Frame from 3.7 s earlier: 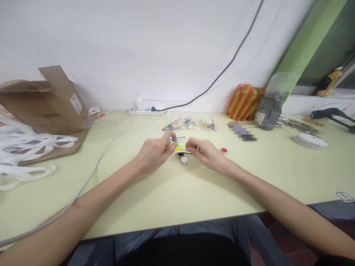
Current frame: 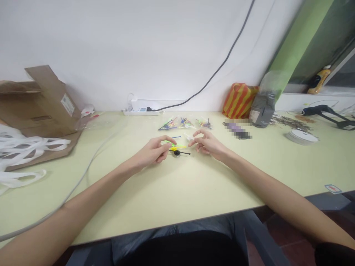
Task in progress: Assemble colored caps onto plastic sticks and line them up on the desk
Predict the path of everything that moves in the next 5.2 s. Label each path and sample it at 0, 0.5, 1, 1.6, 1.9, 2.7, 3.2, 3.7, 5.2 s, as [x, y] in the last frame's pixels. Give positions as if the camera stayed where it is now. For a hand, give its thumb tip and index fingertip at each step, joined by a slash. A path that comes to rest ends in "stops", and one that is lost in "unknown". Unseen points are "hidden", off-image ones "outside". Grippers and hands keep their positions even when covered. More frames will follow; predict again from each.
red plastic stick: [210, 149] [210, 149] [210, 149] [209, 147] [205, 142] [197, 144] [197, 148] stops
red round cap: [220, 148] [220, 148] [220, 148] [220, 148] [220, 148] [220, 148] [220, 148] [197, 150] [194, 151]
black stick with black cap: [177, 153] [177, 153] [177, 153] [177, 153] [177, 153] [177, 153] [177, 153] [181, 153] [185, 157]
left hand: [173, 144]/[176, 146] [174, 147]/[177, 150] [177, 150]/[178, 157] [179, 152]/[179, 159] [180, 152]/[180, 159] [181, 153]/[181, 160] [181, 154]/[181, 161] [180, 153]/[182, 159] [184, 162]/[191, 155]
right hand: [193, 141]/[196, 136] [213, 143]/[216, 140] [216, 142]/[215, 140] [208, 147]/[212, 146] [210, 145]/[210, 146] [200, 148]/[199, 146] [198, 152]/[199, 151] [201, 148]/[199, 150] [197, 150]/[199, 153]

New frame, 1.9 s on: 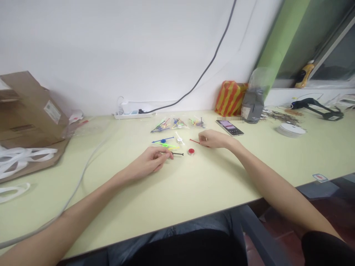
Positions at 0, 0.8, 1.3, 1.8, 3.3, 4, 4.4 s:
red plastic stick: [197, 142] [188, 144] [188, 149] [188, 149] [189, 150] stops
black stick with black cap: [173, 154] [173, 154] [173, 154] [174, 155] [179, 158] stops
left hand: [172, 154]/[173, 161] [173, 155]/[174, 161] [173, 156]/[174, 162] [171, 155]/[175, 160] [177, 164]/[184, 156] stops
right hand: [204, 145]/[204, 145] [192, 148]/[192, 146] [191, 153]/[192, 151] [194, 149]/[192, 150] [190, 150]/[192, 154] [194, 152]/[191, 155] [192, 152]/[192, 156]

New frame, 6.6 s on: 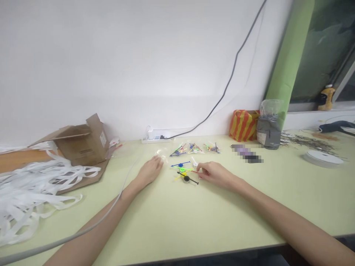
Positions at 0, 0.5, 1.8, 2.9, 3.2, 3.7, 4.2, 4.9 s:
red plastic stick: [198, 172] [199, 174] hidden [204, 167] [199, 160] [184, 170] [174, 168] [174, 169]
red round cap: [201, 174] [201, 175] hidden [204, 168] [201, 159] [181, 172] hidden hidden
black stick with black cap: [186, 178] [186, 178] [186, 178] [186, 178] [186, 178] [186, 178] [188, 178] [193, 157]
clear plastic bag: [162, 155] [187, 147] [199, 180] [180, 160] stops
left hand: [163, 163]/[162, 160] [176, 165]/[187, 153] [186, 184]/[200, 166] [173, 167]/[175, 147] [174, 168]/[176, 148] [182, 170]/[185, 149] [177, 167]/[178, 148] [178, 169]/[179, 148]
right hand: [200, 175]/[199, 175] [202, 161]/[194, 151] [191, 191]/[178, 188] [208, 167]/[211, 171] [206, 158]/[206, 163] [191, 168]/[197, 175] [192, 186]/[201, 189] [203, 155]/[201, 159]

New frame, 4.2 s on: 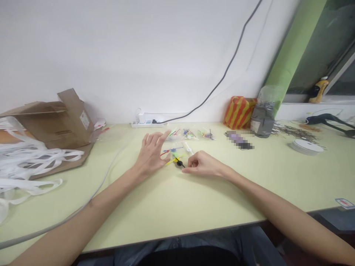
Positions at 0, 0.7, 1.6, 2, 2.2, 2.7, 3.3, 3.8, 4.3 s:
red plastic stick: [165, 153] [166, 154] hidden hidden hidden hidden [171, 150] [176, 164] [178, 172]
red round cap: hidden hidden hidden hidden hidden hidden [169, 150] [173, 162] [174, 170]
black stick with black cap: [180, 163] [186, 142] [179, 152] [175, 157] [175, 159] [178, 144] [175, 144] [183, 161] [185, 169]
clear plastic bag: [172, 146] [173, 147] [180, 149] [176, 151] [177, 151] [180, 145] [175, 140] [184, 147] [187, 153]
left hand: [169, 152]/[171, 132] [170, 154]/[172, 133] [176, 156]/[183, 143] [169, 152]/[179, 139] [171, 154]/[179, 140] [174, 153]/[179, 141] [175, 153]/[174, 142] [180, 168]/[182, 157] [178, 180]/[187, 158]
right hand: [184, 171]/[193, 174] [197, 140]/[195, 145] [187, 151]/[187, 153] [185, 158]/[180, 153] [185, 157]/[184, 157] [196, 148]/[188, 144] [194, 152]/[196, 154] [214, 128]/[214, 129] [217, 129]/[209, 133]

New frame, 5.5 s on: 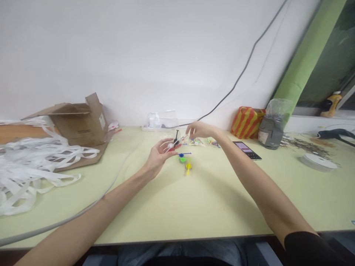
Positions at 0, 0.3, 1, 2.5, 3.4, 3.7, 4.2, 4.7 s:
white plastic stick: [177, 143] [173, 146] [179, 154] [173, 148] [179, 152] [169, 144] hidden hidden
white round cap: [172, 146] [171, 147] [178, 154] [172, 148] [179, 152] [169, 144] hidden hidden
red plastic stick: [174, 148] [173, 150] [178, 157] [173, 150] [180, 153] [173, 145] [176, 152] [178, 153]
black stick with black cap: [176, 141] [177, 145] [184, 152] [177, 145] [183, 147] [173, 138] [177, 147] [178, 149]
blue stick with blue cap: [181, 155] [181, 153] [192, 120] [168, 144] [174, 149] [165, 144] [169, 149] [170, 150]
green stick with green cap: [183, 160] [183, 160] [183, 160] [187, 136] [176, 140] [165, 136] [172, 143] [176, 144]
yellow stick with yellow cap: [189, 166] [189, 166] [189, 166] [189, 166] [189, 166] [189, 166] [191, 149] [191, 149]
clear plastic bag: [171, 134] [171, 137] [181, 143] [172, 137] [177, 139] [163, 128] [172, 138] [178, 141]
left hand: [178, 152]/[174, 139] [179, 154]/[174, 141] [184, 159]/[182, 148] [178, 155]/[174, 143] [185, 159]/[182, 146] [178, 151]/[171, 137] [180, 153]/[174, 145] [181, 154]/[175, 146]
right hand: [190, 139]/[187, 136] [189, 154]/[189, 152] [194, 110]/[194, 114] [193, 134]/[192, 136] [186, 116]/[180, 114] [195, 152]/[190, 145] [196, 143]/[196, 144] [194, 153]/[191, 148]

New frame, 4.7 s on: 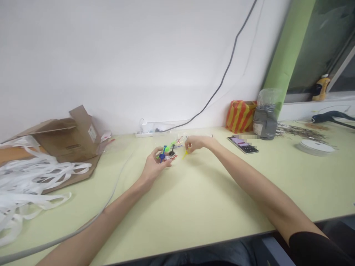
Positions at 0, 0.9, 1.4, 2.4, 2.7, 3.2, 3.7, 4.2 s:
red plastic stick: [172, 157] hidden hidden [180, 167] [180, 167] [179, 166] [181, 169] [182, 170]
black stick with black cap: [171, 154] [175, 158] [176, 159] [180, 161] [179, 162] [179, 162] [180, 164] [182, 165]
blue stick with blue cap: [162, 156] [167, 159] [168, 160] [170, 163] [169, 165] [169, 165] [170, 166] [172, 168]
green stick with green cap: [168, 149] [170, 154] [172, 154] [173, 157] [173, 159] [172, 159] [174, 160] [175, 161]
yellow stick with yellow cap: [186, 151] [180, 134] [177, 137] [170, 146] [169, 146] [170, 147] [172, 147] [174, 150]
clear plastic bag: [171, 146] [175, 148] [174, 149] [173, 151] [173, 151] [173, 151] [175, 153] [177, 155]
left hand: [175, 159]/[168, 150] [177, 163]/[173, 151] [178, 163]/[174, 150] [181, 165]/[175, 150] [182, 166]/[176, 151] [182, 164]/[174, 149] [182, 167]/[175, 149] [184, 168]/[178, 149]
right hand: [191, 154]/[187, 150] [186, 134]/[188, 135] [185, 140]/[188, 139] [177, 132]/[176, 135] [178, 132]/[175, 132] [179, 146]/[179, 146] [176, 137]/[181, 140] [177, 142]/[177, 143]

